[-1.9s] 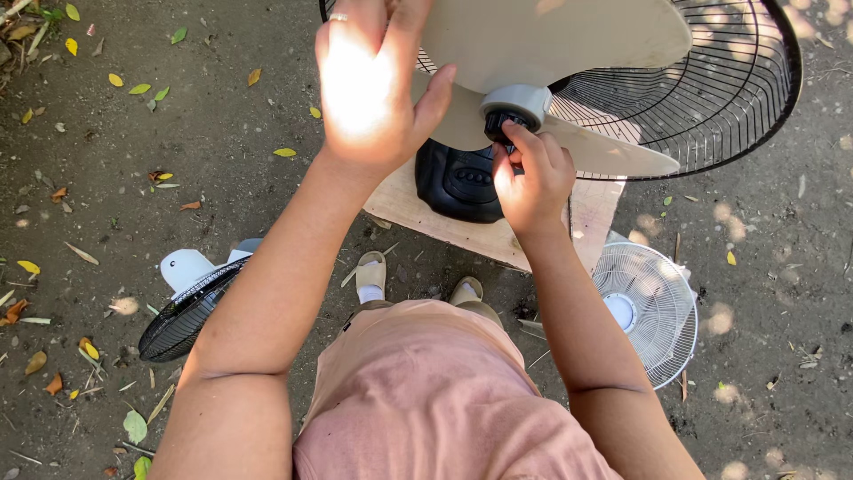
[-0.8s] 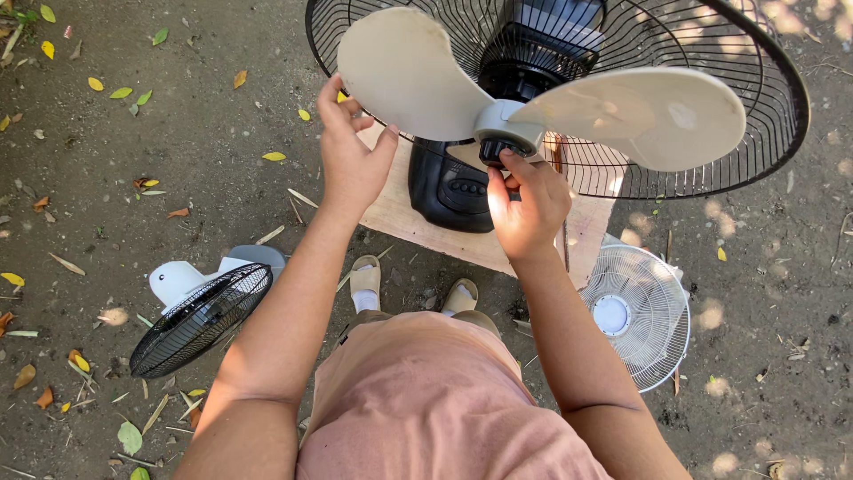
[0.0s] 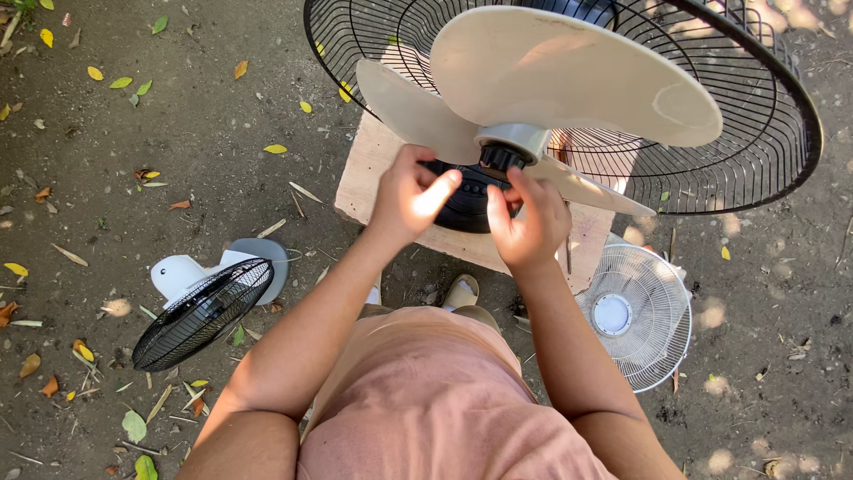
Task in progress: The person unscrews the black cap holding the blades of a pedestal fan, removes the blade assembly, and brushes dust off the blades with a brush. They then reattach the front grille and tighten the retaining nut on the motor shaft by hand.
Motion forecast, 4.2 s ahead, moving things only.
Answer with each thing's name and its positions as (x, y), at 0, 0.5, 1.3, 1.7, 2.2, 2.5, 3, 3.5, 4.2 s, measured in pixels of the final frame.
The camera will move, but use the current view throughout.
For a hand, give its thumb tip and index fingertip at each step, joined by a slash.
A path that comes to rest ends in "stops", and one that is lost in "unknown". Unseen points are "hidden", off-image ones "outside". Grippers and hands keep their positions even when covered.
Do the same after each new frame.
left hand: (455, 179)/(431, 158) (502, 167)/(492, 173) (505, 166)/(495, 173) (505, 169)/(485, 171) (427, 87)/(392, 20) (424, 79)/(393, 3) (381, 127)/(341, 95) (423, 169)/(393, 142) (509, 164)/(502, 184)
right hand: (495, 193)/(512, 179) (515, 191)/(505, 166) (589, 193)/(595, 144) (536, 193)/(588, 146) (483, 183)/(497, 158) (488, 174)/(496, 157) (494, 183)/(508, 171) (498, 183)/(514, 166) (520, 199)/(527, 169)

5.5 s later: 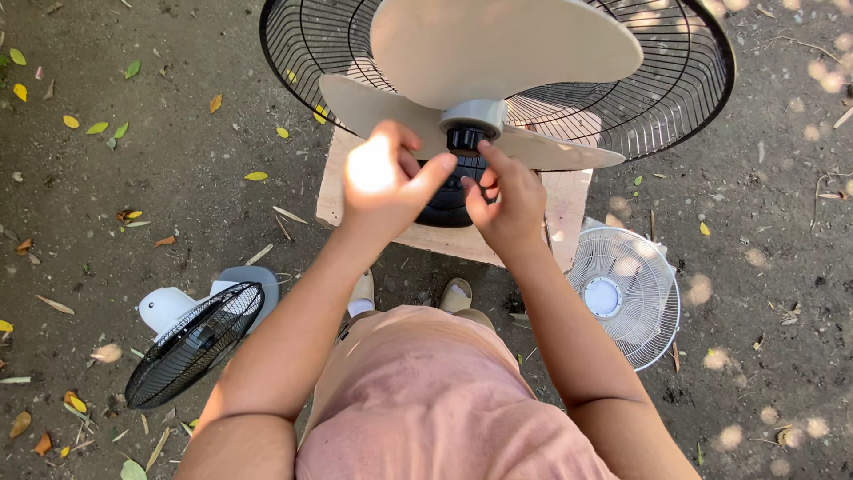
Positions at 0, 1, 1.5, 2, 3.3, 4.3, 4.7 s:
left hand: (447, 158)/(418, 152) (362, 143)/(289, 66) (386, 159)/(336, 114) (483, 149)/(466, 157) (466, 141)/(460, 159) (393, 115)/(348, 30) (382, 145)/(323, 102)
right hand: (468, 181)/(484, 144) (469, 162)/(473, 146) (471, 159)/(476, 141) (501, 169)/(481, 163) (514, 131)/(531, 101) (458, 161)/(470, 141) (464, 162)/(478, 146)

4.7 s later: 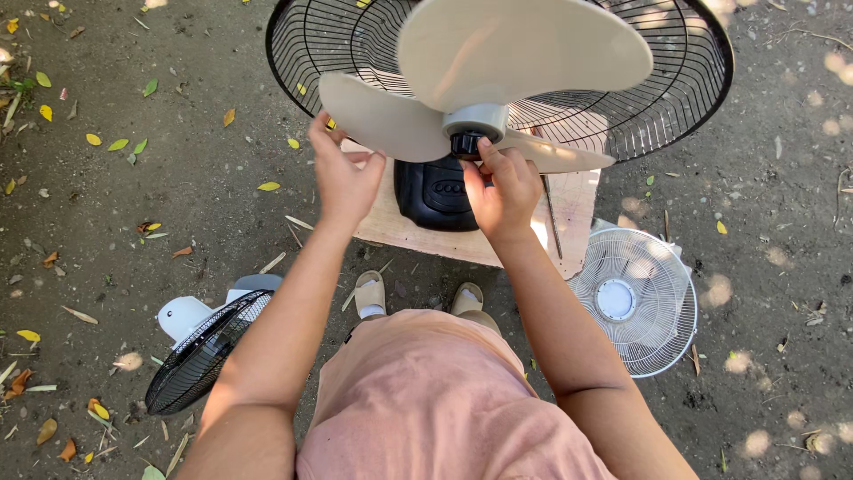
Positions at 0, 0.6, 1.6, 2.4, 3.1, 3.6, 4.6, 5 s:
black ribbed blade cap: (471, 144) (472, 143) (466, 138) (446, 162) (457, 231) (505, 240) (488, 200) (496, 193)
white three-blade fan propeller: (476, 117) (478, 114) (472, 110) (470, 114) (444, 125) stops
left hand: (384, 146)/(325, 104) (470, 152)/(445, 138) (468, 133)/(456, 136) (440, 153)/(435, 152) (449, 229)/(458, 192) (460, 245)/(453, 233) (441, 260)/(434, 250) (416, 215)/(410, 202)
right hand: (468, 162)/(481, 144) (485, 183)/(508, 157) (620, 74)/(617, 86) (594, 103)/(624, 80) (453, 265)/(461, 216) (494, 251)/(510, 222) (480, 218)/(494, 192) (488, 226)/(487, 206)

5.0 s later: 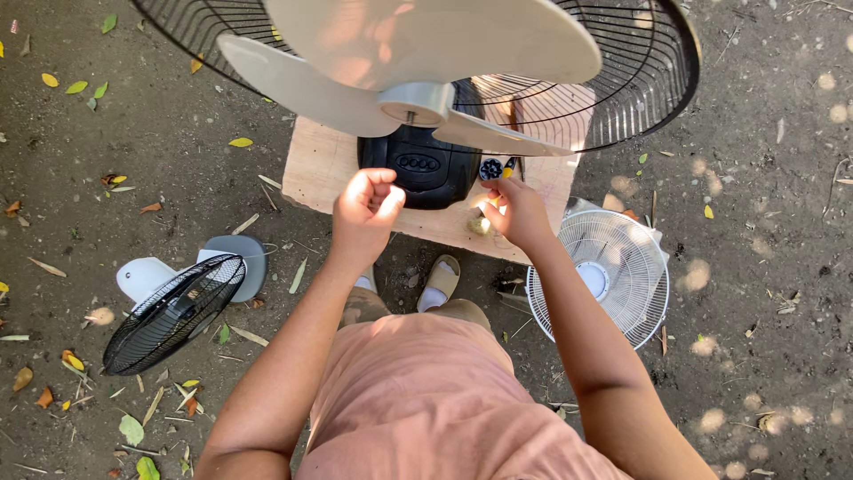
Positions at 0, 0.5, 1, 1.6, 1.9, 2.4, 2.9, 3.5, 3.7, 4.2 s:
left hand: (402, 192)/(396, 177) (420, 140)/(399, 88) (445, 136)/(425, 69) (445, 134)/(418, 59) (450, 132)/(423, 52) (450, 125)/(421, 60) (445, 123)/(418, 67) (440, 124)/(415, 79) (442, 125)/(412, 76) (431, 129)/(393, 67)
right hand: (479, 204)/(480, 182) (484, 158)/(518, 121) (459, 139)/(495, 88) (459, 131)/(487, 97) (463, 130)/(489, 99) (457, 124)/(490, 106) (457, 124)/(485, 99) (459, 127)/(481, 102) (456, 126)/(478, 102) (456, 151)/(473, 98)

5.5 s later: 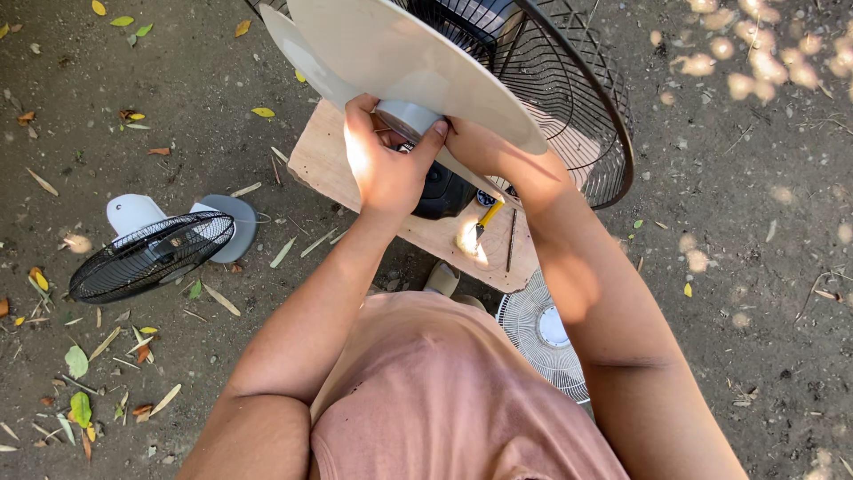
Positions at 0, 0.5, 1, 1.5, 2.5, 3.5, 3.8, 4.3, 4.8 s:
white three-blade fan propeller: (407, 120) (368, 164) (364, 193) (351, 206) (325, 218) (335, 222) (337, 225) (332, 212) (346, 221)
yellow-handled brush: (485, 219) (485, 219) (485, 219) (480, 219) (492, 268) (364, 232) (386, 239) (451, 245) (421, 188)
left hand: (444, 123)/(385, 93) (396, 184)/(352, 150) (373, 216)/(343, 160) (365, 228)/(336, 186) (335, 243)/(324, 198) (344, 246)/(328, 209) (344, 247)/(333, 211) (344, 230)/(325, 194) (356, 241)/(342, 201)
right hand: (441, 125)/(434, 112) (445, 120)/(414, 82) (436, 202)/(424, 141) (467, 226)/(464, 194) (482, 289)/(486, 269) (389, 222)/(392, 214) (406, 245)/(401, 232) (435, 251)/(432, 249) (398, 248)/(398, 236)

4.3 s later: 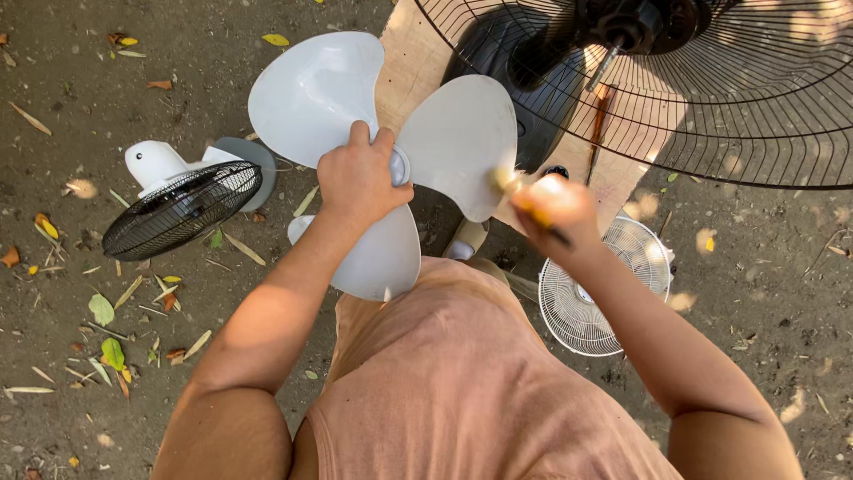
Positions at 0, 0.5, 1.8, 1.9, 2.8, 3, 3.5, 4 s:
white three-blade fan propeller: (393, 167) (410, 177) (397, 169) (394, 167) (409, 174) (407, 173) (405, 172) (380, 158)
yellow-handled brush: (536, 211) (522, 151) (501, 242) (550, 204) (505, 144) (542, 126) (494, 213) (588, 188)
left hand: (405, 187)/(387, 147) (419, 199)/(406, 156) (406, 193)/(393, 149) (408, 189)/(388, 147) (422, 200)/(405, 157) (418, 197)/(405, 149) (416, 195)/(401, 155) (400, 181)/(371, 140)
right hand: (504, 212)/(505, 210) (472, 211)/(474, 197) (496, 247)/(494, 237) (518, 206)/(518, 202) (476, 159)/(475, 149) (499, 125)/(491, 122) (487, 201)/(485, 193) (537, 179)/(548, 170)

